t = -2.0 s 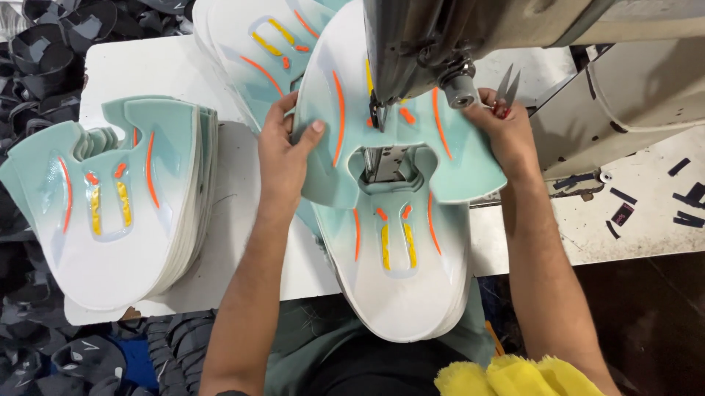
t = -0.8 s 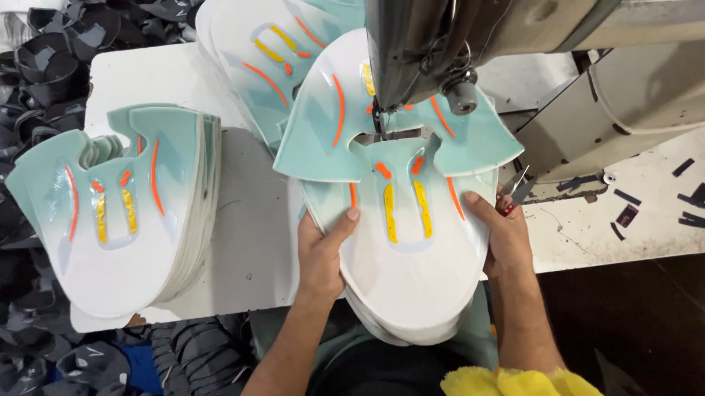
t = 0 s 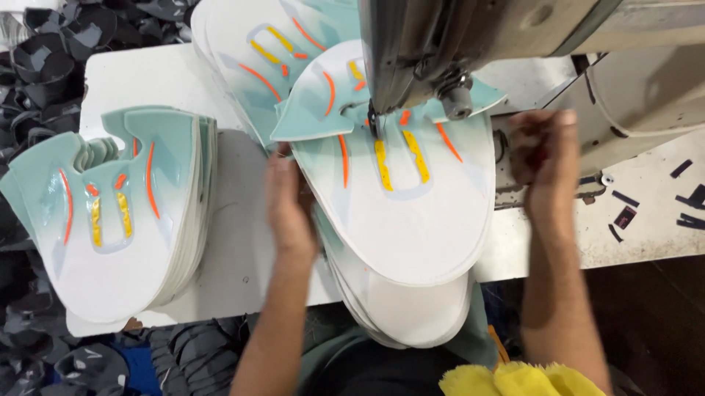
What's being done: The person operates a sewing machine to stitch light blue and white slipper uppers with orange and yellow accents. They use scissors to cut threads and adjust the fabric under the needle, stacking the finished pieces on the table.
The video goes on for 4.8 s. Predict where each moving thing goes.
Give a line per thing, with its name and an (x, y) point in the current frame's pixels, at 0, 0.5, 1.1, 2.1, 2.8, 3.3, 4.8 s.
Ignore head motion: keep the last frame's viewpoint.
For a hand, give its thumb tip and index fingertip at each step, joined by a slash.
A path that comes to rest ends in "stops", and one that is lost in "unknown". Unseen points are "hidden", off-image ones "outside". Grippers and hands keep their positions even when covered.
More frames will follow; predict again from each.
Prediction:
red-handled thread snips: (536, 156) (523, 131) (508, 102) (495, 89) (506, 200) (521, 197) (504, 168)
light blue and white slipper upper: (370, 75) (369, 40) (268, 39) stops
light blue and white slipper upper: (399, 161) (399, 161) (401, 160) (394, 122) (407, 126) (414, 129) (392, 146)
left hand: (291, 158)/(294, 139) (310, 77)/(307, 33) (315, 198)/(309, 177) (362, 165)/(352, 145) (293, 150)/(334, 132) (382, 185)/(375, 164) (322, 173)/(307, 138)
right hand: (554, 112)/(514, 124) (422, 101)/(429, 64) (472, 112)/(489, 83) (462, 106)/(455, 91) (463, 181)/(466, 170) (494, 179)/(492, 156) (465, 166)/(468, 163)

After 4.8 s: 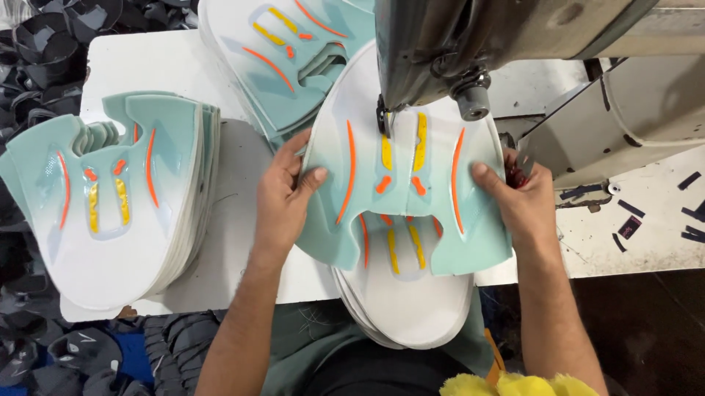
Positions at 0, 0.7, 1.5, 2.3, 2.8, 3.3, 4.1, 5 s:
red-handled thread snips: (515, 169) (525, 229) (521, 204) (515, 161) (535, 151) hidden hidden (510, 126)
light blue and white slipper upper: (403, 143) (390, 80) (390, 80) (390, 80) (390, 80) (370, 30) (375, 26) (287, 18)
light blue and white slipper upper: (405, 247) (405, 247) (410, 218) (401, 177) (403, 157) stops
left hand: (326, 169)/(312, 132) (297, 224)/(288, 201) (360, 243)/(352, 206) (349, 181)/(342, 154) (298, 163)/(296, 145) (303, 73)/(300, 27) (300, 51)/(294, 3) (386, 227)/(364, 192)
right hand: (475, 166)/(477, 163) (493, 226)/(500, 207) (478, 214)/(478, 208) (471, 162)/(467, 155) (546, 112)/(512, 126) (432, 90)/(421, 66) (438, 91)/(440, 55) (458, 141)/(464, 124)

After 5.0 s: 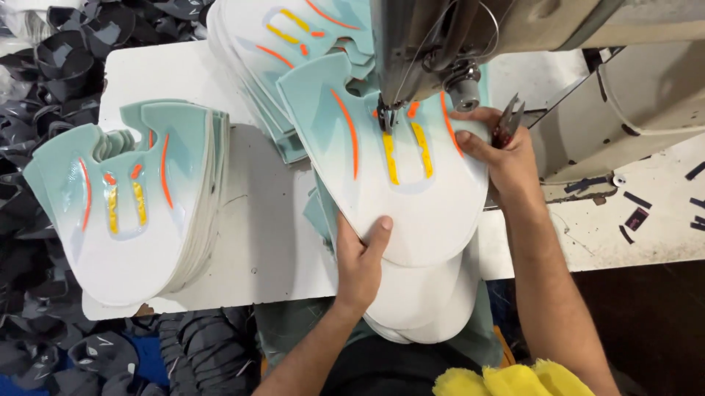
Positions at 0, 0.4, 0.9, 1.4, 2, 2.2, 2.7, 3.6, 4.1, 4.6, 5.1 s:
red-handled thread snips: (507, 122) (511, 109) (503, 86) (517, 149) (527, 213) (511, 184) (437, 253) (521, 143) (522, 203) (499, 247) (521, 233)
light blue and white slipper upper: (407, 154) (405, 139) (406, 118) (413, 115) (422, 125) (424, 120) (418, 142) (405, 120) (388, 83) stops
light blue and white slipper upper: hidden (401, 231) (401, 231) (401, 231) (401, 231) (401, 231) (401, 231) (401, 231) (401, 231) (406, 238) (414, 219)
left hand: (388, 221)/(367, 188) (382, 200)/(365, 171) (377, 169)/(361, 139) (344, 140)/(350, 127) (372, 174)/(372, 157) (370, 164)/(370, 147) (390, 218)/(375, 192) (332, 150)/(317, 118) (305, 207)/(296, 185) (366, 264)/(333, 227) (356, 239)/(345, 193)
right hand: (457, 137)/(462, 121) (463, 119)/(470, 105) (464, 104)/(465, 94) (471, 138)/(476, 127) (492, 194)/(491, 173) (476, 180)/(480, 150) (438, 257)/(426, 210) (478, 137)/(486, 141) (498, 197)/(496, 184) (468, 244)/(479, 227) (476, 231)/(480, 212)

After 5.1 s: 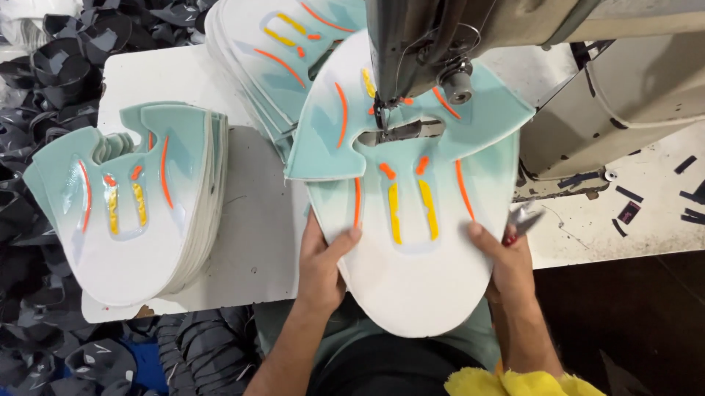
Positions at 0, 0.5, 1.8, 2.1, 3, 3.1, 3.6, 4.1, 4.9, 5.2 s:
red-handled thread snips: (519, 224) (511, 184) hidden (531, 92) (651, 217) (704, 182) (670, 210) (508, 124) (502, 118) (492, 180)
light blue and white slipper upper: (384, 84) (384, 84) (357, 1) (279, 29) stops
light blue and white slipper upper: (412, 211) (405, 177) (404, 149) (404, 149) (404, 149) (404, 149) (404, 149) (398, 144) (396, 109) (402, 106)
left hand: (353, 232)/(343, 186) (352, 186)/(337, 152) (300, 48)/(290, 6) (276, 94)/(265, 68) (308, 213)/(286, 197) (308, 215)/(285, 198) (319, 227)/(315, 204) (362, 190)/(350, 162) (340, 125)/(339, 108) (358, 184)/(355, 159)
right hand: (474, 223)/(478, 205) (467, 182)/(466, 167) (431, 73)/(412, 53) (497, 85)/(518, 72) (635, 201)/(612, 201) (683, 169)/(679, 159) (626, 188)/(631, 179) (454, 131)/(456, 113) (456, 121)/(460, 104) (446, 163)/(455, 143)

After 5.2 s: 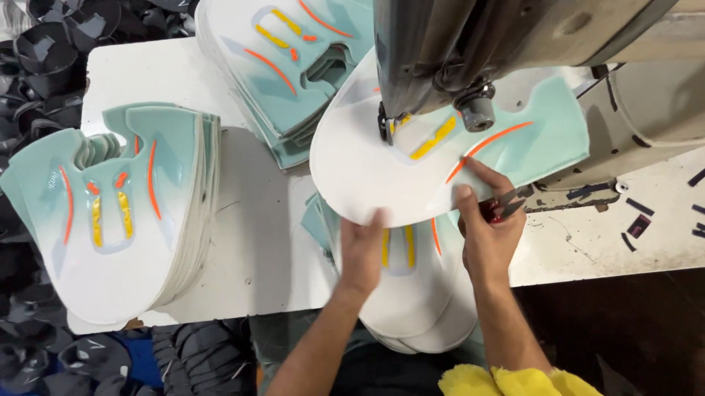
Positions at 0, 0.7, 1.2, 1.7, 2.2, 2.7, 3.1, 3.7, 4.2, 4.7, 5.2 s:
red-handled thread snips: (508, 206) (517, 203) (448, 265) (523, 181) (528, 137) (474, 253) (493, 251) (524, 207) (519, 167) hidden hidden
light blue and white slipper upper: (416, 126) (431, 141) (426, 159) (413, 168) (411, 128) (391, 104) (391, 104) (391, 104) (391, 104) (391, 104) (384, 21)
light blue and white slipper upper: (398, 245) (398, 245) (398, 245) (398, 245) (398, 245) (401, 250) (410, 248) (411, 217) (405, 182) (408, 160) (408, 160)
left hand: (367, 205)/(364, 177) (365, 176)/(357, 151) (401, 238)/(392, 211) (333, 203)/(318, 173) (327, 151)/(316, 122) (335, 253)/(314, 222) (367, 276)/(348, 239) (358, 225)/(347, 192) (352, 188)/(340, 159) (265, 103)/(267, 82) (315, 81)/(309, 14)
right hand: (460, 187)/(469, 164) (478, 197)/(487, 160) (440, 260)/(439, 209) (484, 187)/(498, 170) (482, 139)/(485, 139) (468, 250)/(479, 229) (462, 248)/(480, 228) (474, 213)/(474, 196) (468, 175)/(469, 160) (535, 74)/(538, 70) (447, 94)/(446, 65)

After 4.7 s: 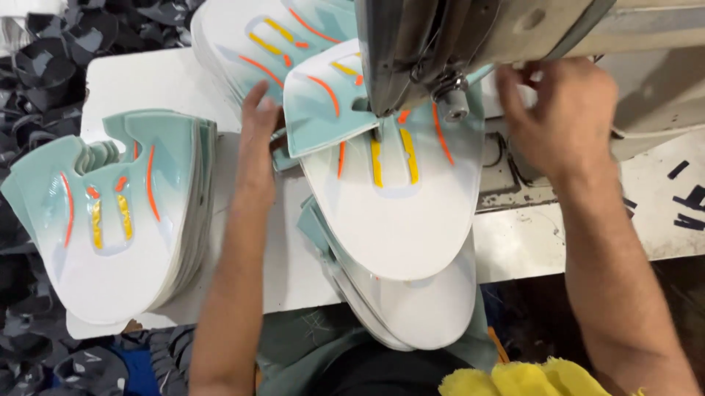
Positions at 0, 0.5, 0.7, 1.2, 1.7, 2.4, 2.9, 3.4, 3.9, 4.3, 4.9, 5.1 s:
red-handled thread snips: hidden hidden hidden hidden hidden (500, 142) (493, 134) (489, 115) (492, 163) (487, 245) (490, 191) (464, 222)
light blue and white slipper upper: (361, 68) (360, 22) (357, 18) outside (268, 41) stops
light blue and white slipper upper: (393, 160) (393, 160) (393, 160) (393, 160) (392, 158) (399, 153) (394, 145) (395, 125) (400, 120) (406, 132) (410, 135) (410, 138)
left hand: (253, 105)/(256, 86) (302, 82)/(292, 19) (299, 81)/(283, 17) (242, 73)/(216, 24) (360, 205)/(336, 167) (373, 205)/(346, 171) (364, 193)/(345, 159) (358, 164)/(339, 132) (305, 144)/(333, 126) (365, 194)/(362, 173) (347, 173)/(351, 162) (336, 155)/(342, 143)
right hand: (509, 67)/(512, 64) (429, 90)/(426, 63) (434, 95)/(430, 55) (453, 95)/(450, 78) (672, 137)/(656, 130) (457, 143)/(458, 114) (452, 138)/(455, 121) (453, 127)/(454, 104) (454, 156)/(460, 134) (454, 218)/(453, 197) (450, 187)/(459, 147) (436, 209)/(446, 171)

